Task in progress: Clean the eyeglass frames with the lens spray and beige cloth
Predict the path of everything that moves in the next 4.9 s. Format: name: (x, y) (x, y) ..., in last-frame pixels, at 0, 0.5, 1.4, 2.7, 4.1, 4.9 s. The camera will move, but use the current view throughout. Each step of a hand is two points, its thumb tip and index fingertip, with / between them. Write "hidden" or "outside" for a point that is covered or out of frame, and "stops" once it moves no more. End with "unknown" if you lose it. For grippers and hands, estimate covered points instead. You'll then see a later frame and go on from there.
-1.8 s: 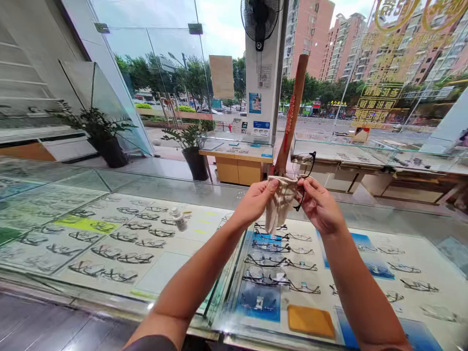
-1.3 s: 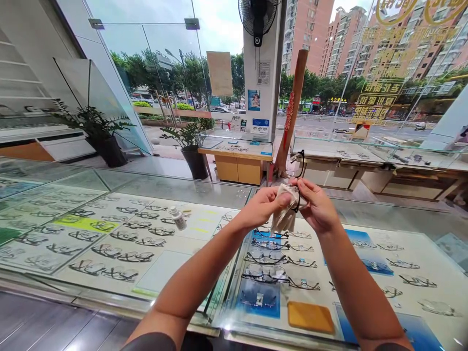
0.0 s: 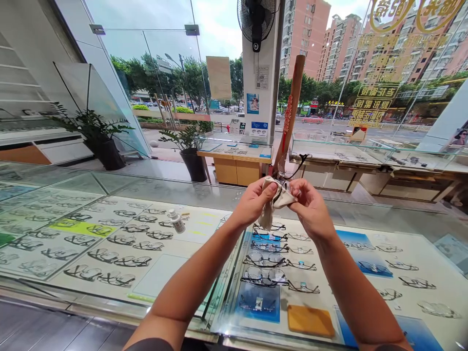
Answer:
beige cleaning cloth: (274, 198) (273, 200) (271, 197) (272, 198) (276, 200) (276, 208)
black half-rim eyeglasses: (288, 179) (290, 183) (285, 182) (287, 186) (292, 188) (291, 190)
left hand: (278, 184)/(276, 194) (285, 190)/(280, 198) (283, 186)/(277, 194) (280, 192)/(281, 197) (281, 184)/(288, 185) (284, 193)/(286, 191)
right hand: (285, 204)/(296, 196) (291, 196)/(295, 194) (283, 207)/(286, 188) (282, 214)/(282, 181) (295, 184)/(287, 183) (293, 190)/(285, 188)

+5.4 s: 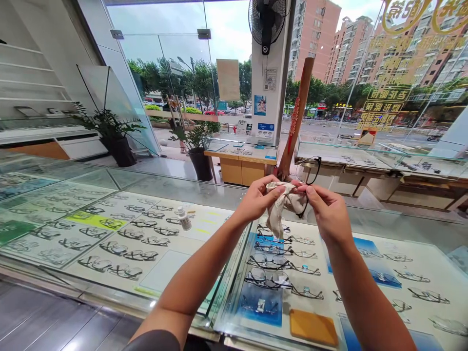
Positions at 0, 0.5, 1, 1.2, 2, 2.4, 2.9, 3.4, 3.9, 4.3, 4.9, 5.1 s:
beige cleaning cloth: (280, 205) (256, 193) (227, 224) (230, 226) hidden hidden hidden hidden hidden hidden hidden hidden
black half-rim eyeglasses: (303, 191) (311, 193) (299, 201) (300, 203) (301, 197) (287, 179) (292, 177) stops
left hand: (286, 187)/(279, 192) (265, 176)/(258, 178) (238, 212)/(234, 210) (246, 197)/(239, 193) (293, 205)/(283, 174) (281, 188)/(260, 166) (279, 185)/(265, 164) (279, 182)/(263, 161) (280, 181)/(265, 159) (281, 182)/(266, 160) (282, 183)/(266, 163) (282, 184)/(265, 164)
right hand: (306, 187)/(299, 189) (311, 188)/(305, 195) (300, 198)/(299, 210) (301, 199)/(302, 211) (313, 192)/(305, 194) (308, 197)/(320, 176) (313, 191)/(325, 172) stops

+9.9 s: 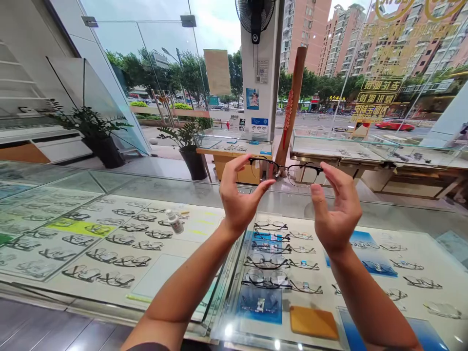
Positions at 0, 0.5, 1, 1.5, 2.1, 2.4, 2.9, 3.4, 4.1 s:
black half-rim eyeglasses: (285, 171) (288, 176) (292, 180) (292, 193) (296, 195) (296, 196) (295, 188) (279, 180) (282, 202)
left hand: (275, 180)/(251, 155) (278, 185)/(257, 158) (283, 189)/(269, 161) (290, 203)/(290, 175) (293, 208)/(285, 166) (291, 206)/(283, 167) (290, 196)/(286, 201) (286, 190)/(283, 193) (277, 200)/(277, 201)
right hand: (313, 188)/(321, 167) (327, 181)/(329, 178) (324, 182)/(322, 178) (301, 196)/(299, 199) (299, 198)/(298, 202) (298, 198)/(297, 200) (298, 189)/(298, 190) (285, 200)/(280, 189) (314, 212)/(312, 219)

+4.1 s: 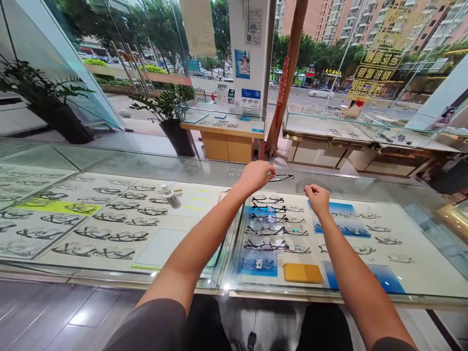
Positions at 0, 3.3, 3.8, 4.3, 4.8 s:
black half-rim eyeglasses: (279, 177) (272, 194) stops
white display drawer with glass front: hidden (137, 337) outside outside outside
left hand: (273, 176)/(273, 177) outside outside outside outside
right hand: (307, 187)/(305, 193) (307, 211)/(304, 202) stops

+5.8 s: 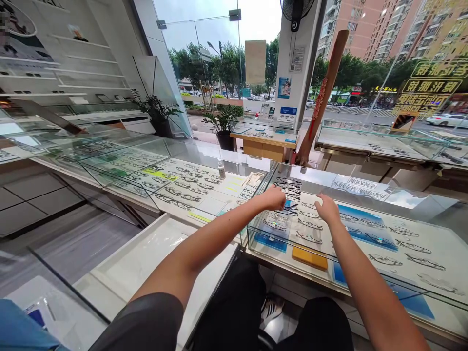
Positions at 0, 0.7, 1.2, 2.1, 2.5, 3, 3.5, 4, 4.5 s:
dark-framed eyeglasses: (284, 208) (194, 262) (203, 211) (205, 210) (206, 209) (210, 204) (212, 203) stops
left hand: (281, 209)/(280, 209) (189, 263)/(194, 263) (202, 214)/(203, 217) (204, 212)/(205, 215) (202, 214)/(206, 214) (213, 208)/(214, 208) (213, 209)/(215, 208) (190, 270)/(188, 266) (284, 194)/(283, 193)

